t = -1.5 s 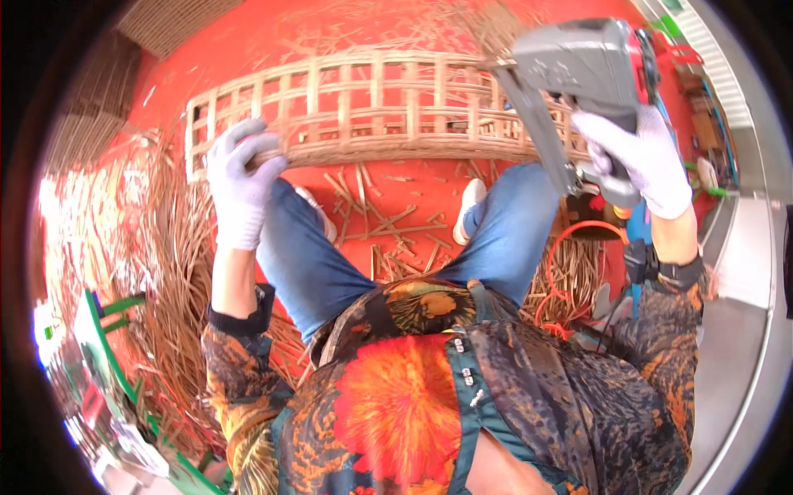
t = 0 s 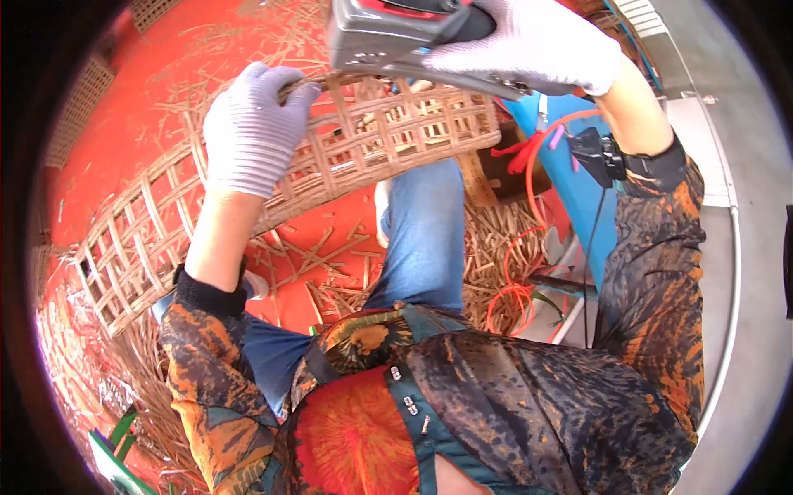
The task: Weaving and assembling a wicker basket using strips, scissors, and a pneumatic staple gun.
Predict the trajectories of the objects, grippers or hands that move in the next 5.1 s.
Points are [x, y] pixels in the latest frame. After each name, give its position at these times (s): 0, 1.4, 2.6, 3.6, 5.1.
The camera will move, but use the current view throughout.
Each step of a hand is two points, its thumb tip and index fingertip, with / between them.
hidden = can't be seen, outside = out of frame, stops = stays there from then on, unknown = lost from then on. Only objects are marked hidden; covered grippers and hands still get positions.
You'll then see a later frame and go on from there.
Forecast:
rectangular woven wicker basket: [297, 167] [277, 178] [277, 178] [283, 165] [264, 140]
gray and red pneumatic staple gun: [421, 37] [428, 32] [427, 36] [422, 33] [450, 99]
left hand: [312, 87]/[300, 83] [321, 88]/[308, 84] [324, 91]/[309, 84] [326, 90]/[310, 82] [306, 163]/[308, 139]
right hand: [433, 65]/[435, 27] [456, 81]/[431, 31] [457, 84]/[434, 35] [444, 73]/[443, 44] [470, 148]/[458, 110]

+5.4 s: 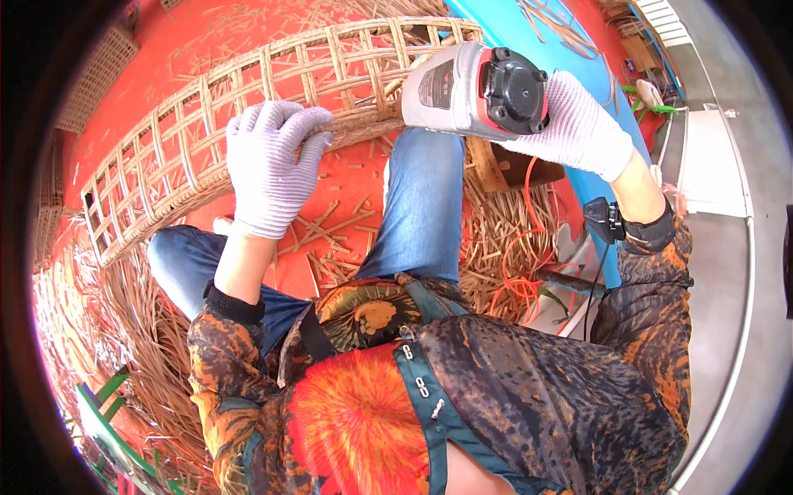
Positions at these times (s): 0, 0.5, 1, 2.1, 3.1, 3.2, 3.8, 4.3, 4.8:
rectangular woven wicker basket: [275, 109] [276, 117] [278, 119] [278, 113] [296, 112] [299, 111] [271, 119] [212, 96] [169, 121]
gray and red pneumatic staple gun: [477, 93] [463, 119] [467, 130] [479, 114] [623, 185] [625, 185] [614, 211] [616, 220] [616, 220]
left hand: [321, 136]/[324, 117] [321, 145]/[324, 127] [328, 148]/[330, 131] [323, 149]/[326, 129] [349, 137]/[372, 95] [352, 137]/[375, 95] [434, 127]/[448, 103] [227, 53]/[237, 0] unknown
right hand: [492, 142]/[491, 108] [503, 155]/[492, 109] [518, 161]/[495, 114] [496, 150]/[489, 116] [604, 182]/[610, 185] [607, 182]/[614, 186] [604, 196]/[620, 197] [490, 89]/[499, 72] [318, 95]/[328, 112]

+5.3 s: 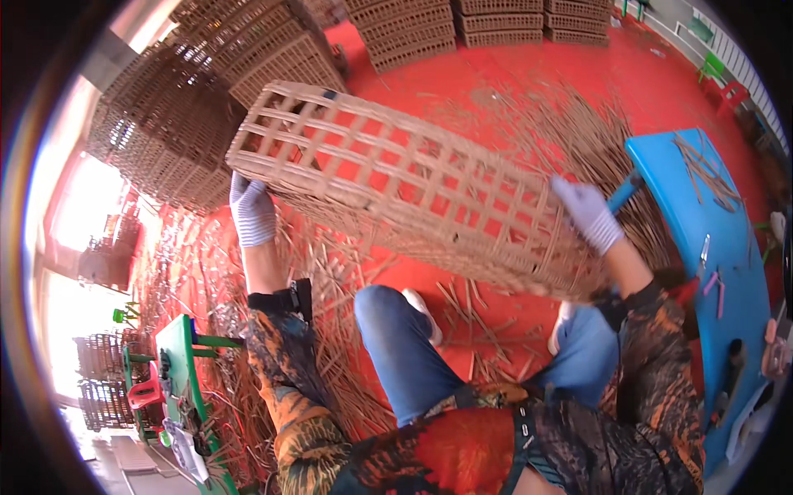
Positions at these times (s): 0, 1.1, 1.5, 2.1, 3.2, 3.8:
rectangular woven wicker basket: [415, 192] [467, 231] [474, 246] [449, 235] [466, 248] [461, 263]
left hand: [257, 181]/[249, 156] [315, 158]/[312, 158] [291, 201]/[295, 200] [269, 237]/[264, 231] [488, 211]/[486, 180] [527, 203]/[522, 195]
right hand: [549, 183]/[555, 211] [599, 252]/[605, 237] [598, 216]/[595, 211] [583, 169]/[578, 174] [582, 208]/[580, 194] [553, 217]/[556, 196]

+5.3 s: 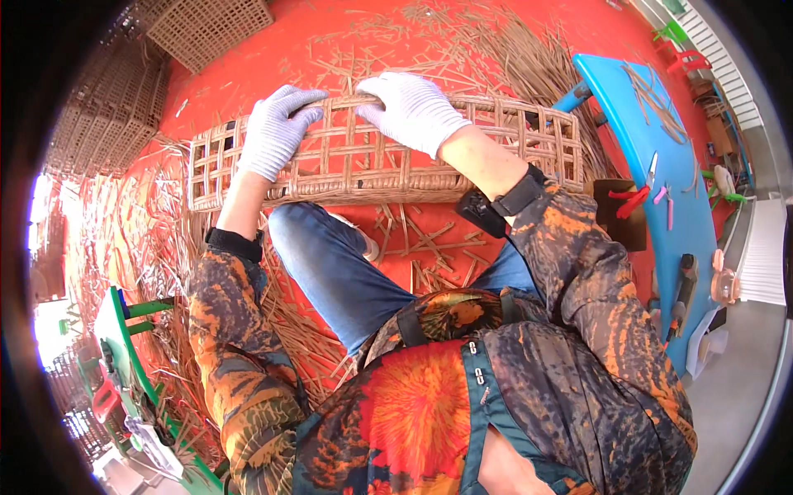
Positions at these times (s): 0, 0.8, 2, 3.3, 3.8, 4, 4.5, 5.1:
rectangular woven wicker basket: [384, 151] [379, 153] [365, 150] [369, 137] [373, 136] [375, 136] [376, 137] [383, 135]
left hand: [318, 112]/[322, 94] [259, 128]/[265, 108] [236, 129]/[243, 110] [229, 137]/[233, 117] [237, 129]/[240, 110] [240, 127]/[242, 108] [240, 124]/[241, 109] [234, 123]/[238, 111]
right hand: [363, 110]/[364, 90] [374, 101]/[379, 91] [384, 100]/[387, 89] [295, 107]/[294, 80] [276, 113]/[277, 98] [273, 111]/[278, 96] [272, 109]/[275, 100] [343, 79]/[346, 76]

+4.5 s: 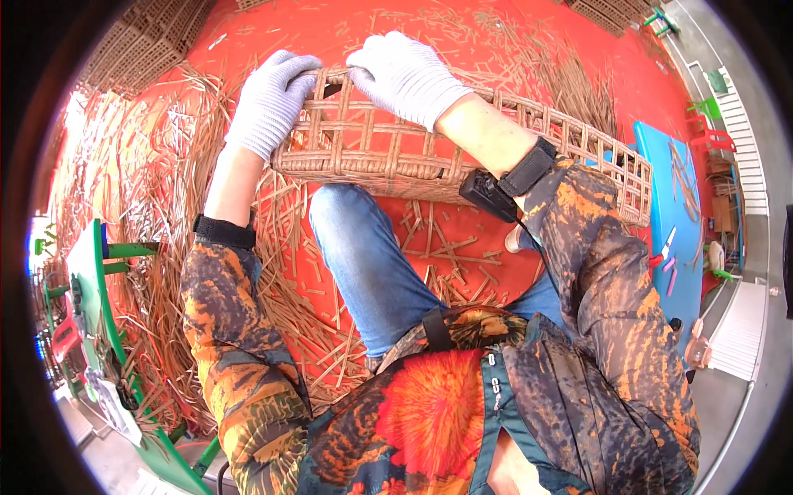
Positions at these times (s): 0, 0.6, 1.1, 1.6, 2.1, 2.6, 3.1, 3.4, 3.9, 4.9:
rectangular woven wicker basket: [452, 142] [458, 142] [473, 149] [474, 143] [470, 140] [475, 140] [473, 132] [485, 135] [475, 129] [491, 146]
left hand: [310, 77]/[315, 63] [304, 74]/[311, 63] [377, 79]/[373, 61] [333, 116]/[344, 93] [334, 151]/[345, 124] [293, 146]/[291, 113] [274, 130]/[271, 113] [383, 139]/[403, 97] [492, 123]/[498, 97] [477, 150]/[496, 129]
right hand: [352, 75]/[356, 66] [438, 74]/[436, 71] [422, 84]/[424, 77] [429, 134]/[431, 115] [395, 146]/[404, 126] [437, 160]/[442, 139] [477, 143]/[485, 122] [531, 150]/[541, 131] [533, 130]/[545, 110] [564, 170]/[572, 155]

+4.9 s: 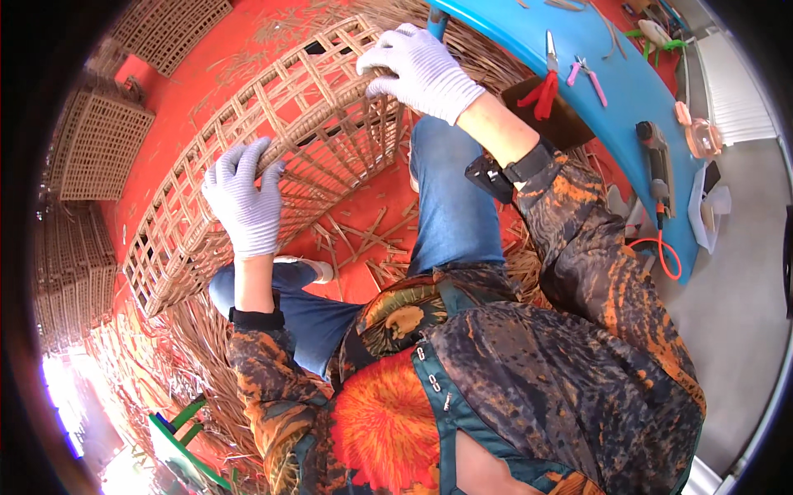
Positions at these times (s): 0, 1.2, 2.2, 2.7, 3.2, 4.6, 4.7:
rectangular woven wicker basket: [273, 155] [285, 168] [284, 182] [265, 195] [275, 187] [263, 203] [263, 204]
gray and red pneumatic staple gun: [654, 161] [654, 161] [658, 150] [721, 139] [540, 11] [330, 37] [329, 38]
left hand: [275, 165]/[263, 138] [354, 154]/[351, 123] [367, 171]/[369, 145] [309, 146]/[310, 121] [258, 141]/[243, 124] [265, 145]/[247, 131] [264, 146]/[246, 131]
right hand: [372, 88]/[365, 69] [407, 124]/[409, 96] [648, 164]/[664, 166] [720, 152]/[711, 149] [561, 102]/[555, 69] [390, 69]/[367, 32] [390, 70]/[367, 33]

